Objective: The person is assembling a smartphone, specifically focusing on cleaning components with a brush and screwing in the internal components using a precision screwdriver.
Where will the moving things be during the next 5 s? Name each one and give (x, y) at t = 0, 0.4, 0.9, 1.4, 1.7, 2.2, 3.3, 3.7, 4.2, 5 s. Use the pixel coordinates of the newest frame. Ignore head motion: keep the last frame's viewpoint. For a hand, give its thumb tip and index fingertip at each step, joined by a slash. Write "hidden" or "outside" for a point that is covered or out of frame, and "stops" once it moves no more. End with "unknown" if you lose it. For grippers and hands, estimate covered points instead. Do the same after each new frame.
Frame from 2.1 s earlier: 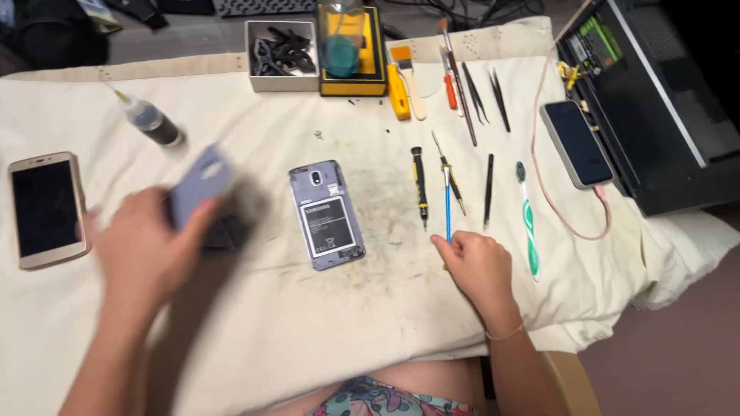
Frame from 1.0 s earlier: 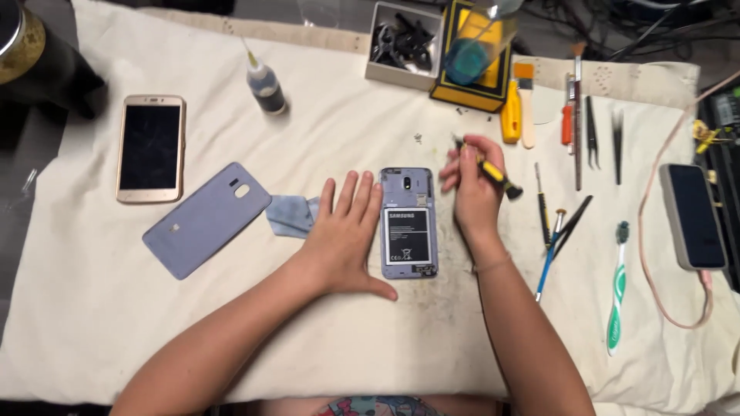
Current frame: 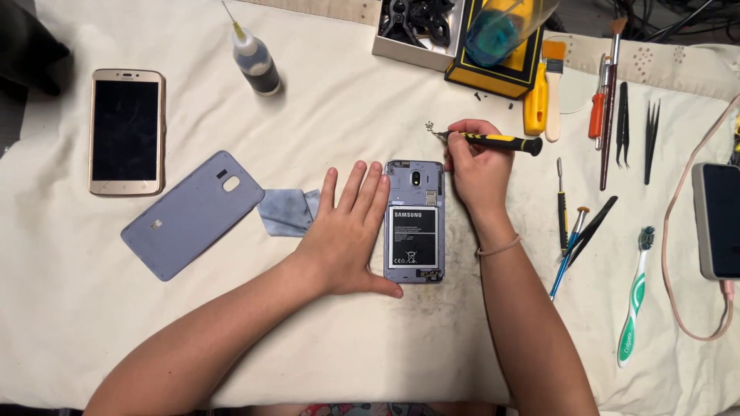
black and yellow precision screwdriver: (489, 140) (511, 139) (507, 133) (507, 132) (506, 134) (502, 125) (482, 140) (489, 127) (485, 128) hidden
left hand: (402, 297)/(386, 179) (402, 296)/(386, 178) (405, 294)/(388, 177) (406, 294)/(387, 177) (404, 294)/(387, 177) (406, 293)/(387, 177) (407, 296)/(388, 172) (515, 140)/(515, 123) (492, 128)/(500, 117) (496, 123)/(510, 123)
right hand: (451, 134)/(450, 130) (472, 133)/(464, 142) (474, 135)/(467, 145) (476, 133)/(469, 144) (473, 135)/(465, 146) (468, 129)/(456, 147) (440, 143)/(442, 154) (455, 143)/(451, 155) (448, 155)/(454, 132) (465, 150)/(474, 149)

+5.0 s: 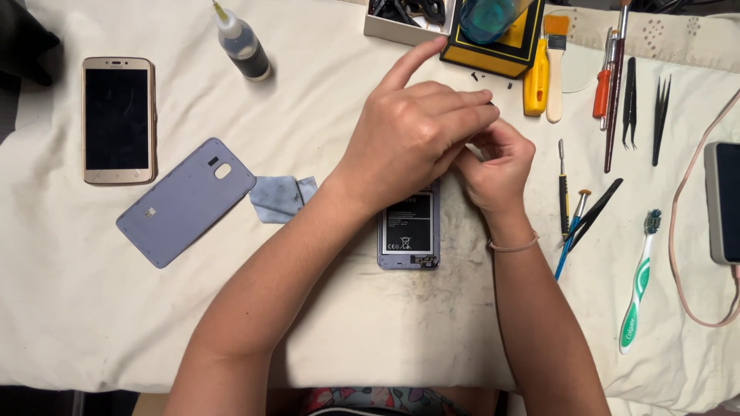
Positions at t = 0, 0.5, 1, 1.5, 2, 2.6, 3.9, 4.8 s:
black and yellow precision screwdriver: hidden hidden hidden hidden hidden hidden (502, 132) (480, 126)
left hand: (474, 110)/(490, 110) (477, 103)/(489, 122) (487, 108)/(496, 120) (490, 128)/(496, 124) (481, 115)/(490, 113) (485, 124)/(495, 130) (409, 94)/(412, 80) (408, 112)/(406, 103)
right hand: (453, 139)/(462, 138) (453, 136)/(469, 140) (459, 140)/(465, 133) (461, 150)/(460, 124) (457, 141)/(457, 156) (456, 147)/(467, 122) (477, 132)/(472, 139) (455, 124)/(456, 118)

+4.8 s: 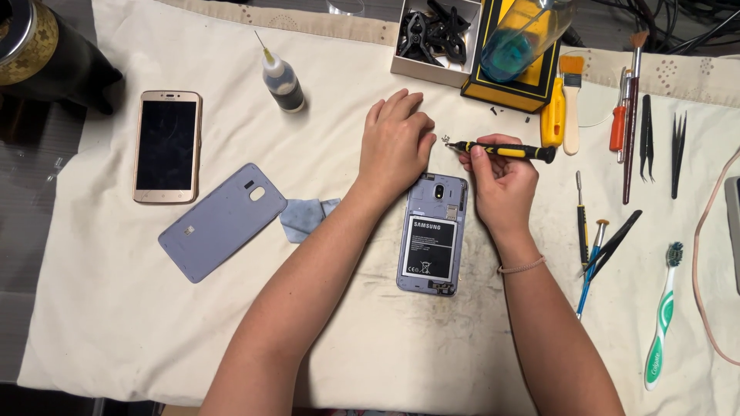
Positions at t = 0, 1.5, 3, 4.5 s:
black and yellow precision screwdriver: (501, 150) (523, 146) (519, 150) (473, 153)
left hand: (431, 137)/(429, 128) (451, 161)/(455, 142) (449, 154)/(452, 153) (409, 288)/(415, 250)
right hand: (476, 148)/(478, 142) (503, 141)/(501, 137) (493, 148)/(494, 145) (437, 155)/(442, 162)

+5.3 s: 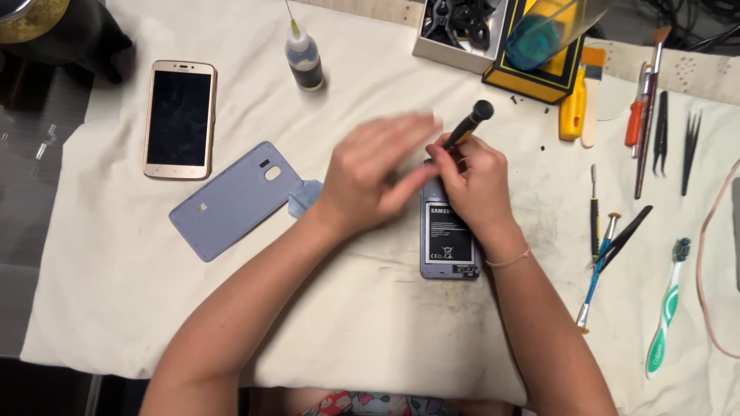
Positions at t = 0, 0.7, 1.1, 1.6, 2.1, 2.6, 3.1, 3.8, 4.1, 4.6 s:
black and yellow precision screwdriver: (462, 131) (479, 124) hidden hidden hidden hidden hidden hidden hidden (477, 123)
left hand: (442, 176)/(442, 128) (473, 135)/(481, 135) (473, 132)/(472, 130) (477, 136)/(476, 134) (479, 133)/(486, 125) (475, 123)/(473, 122) (483, 131)/(486, 126) (492, 149)/(497, 137) (486, 142)/(493, 131) (477, 128)/(476, 121)
right hand: (435, 145)/(437, 147) (455, 156)/(451, 152) (452, 150)/(447, 160) (444, 152)/(453, 155) (458, 153)/(450, 155) (446, 151)/(458, 137) (455, 152)/(449, 151) (448, 152)/(449, 160) (447, 155)/(454, 126) (448, 144)/(447, 155)

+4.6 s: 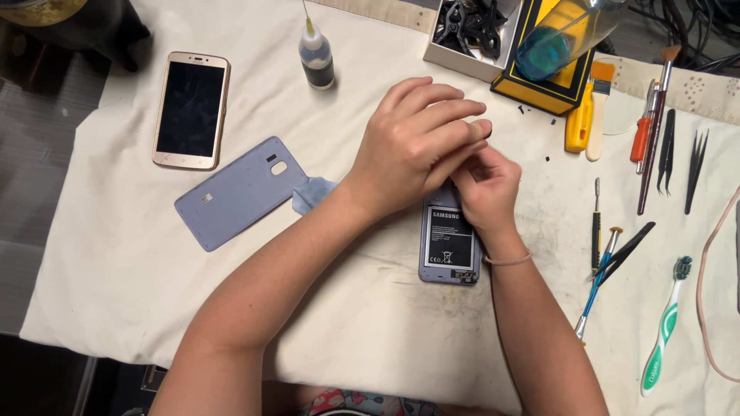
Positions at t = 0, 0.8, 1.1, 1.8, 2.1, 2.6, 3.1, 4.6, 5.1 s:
black and yellow precision screwdriver: (482, 132) (483, 132) (483, 135) (548, 145) (530, 157) (526, 158) (538, 160) (516, 168) (514, 162)
left hand: (481, 136)/(481, 129) (479, 139)/(479, 133) (481, 142)/(478, 137) (440, 180)/(432, 155) (438, 182)/(431, 156) (438, 181)/(433, 156) (442, 173)/(440, 150) (444, 161)/(447, 154) (441, 164)/(444, 161)
right hand: (452, 151)/(451, 162) (440, 158)/(452, 128) (443, 156)/(451, 155) (505, 134)/(525, 137) (492, 135)/(502, 139) (487, 141)/(490, 141) (502, 140)/(499, 145) (476, 150)/(475, 155) (467, 147)/(471, 155)

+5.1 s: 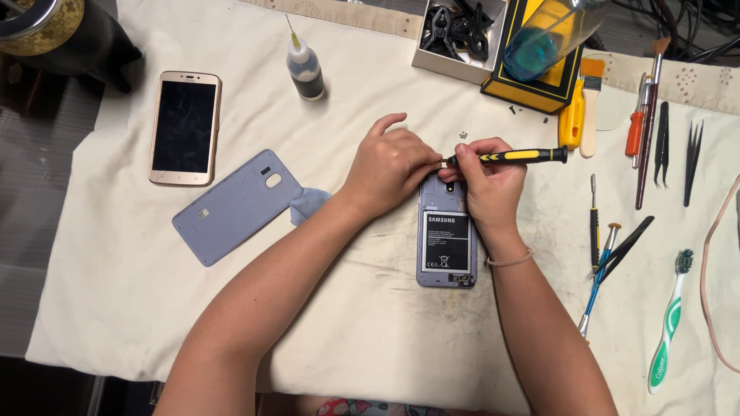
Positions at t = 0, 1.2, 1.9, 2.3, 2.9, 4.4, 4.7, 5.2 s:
black and yellow precision screwdriver: (508, 157) (485, 177) (458, 184) (471, 171) (465, 167) (468, 180) (460, 207) hidden
left hand: (435, 162)/(437, 160) (423, 285)/(417, 163) (451, 218)/(448, 153) (476, 183)/(477, 173) (470, 180)/(464, 174) (472, 192)/(462, 188) (471, 197)/(481, 188) (462, 188)/(464, 183)
right hand: (459, 145)/(464, 153) (444, 173)/(446, 188) (420, 184)/(431, 196) (433, 199)/(447, 195) (444, 194)/(439, 187) (443, 204)/(440, 193) (424, 200)/(440, 175) (435, 197)/(429, 189)

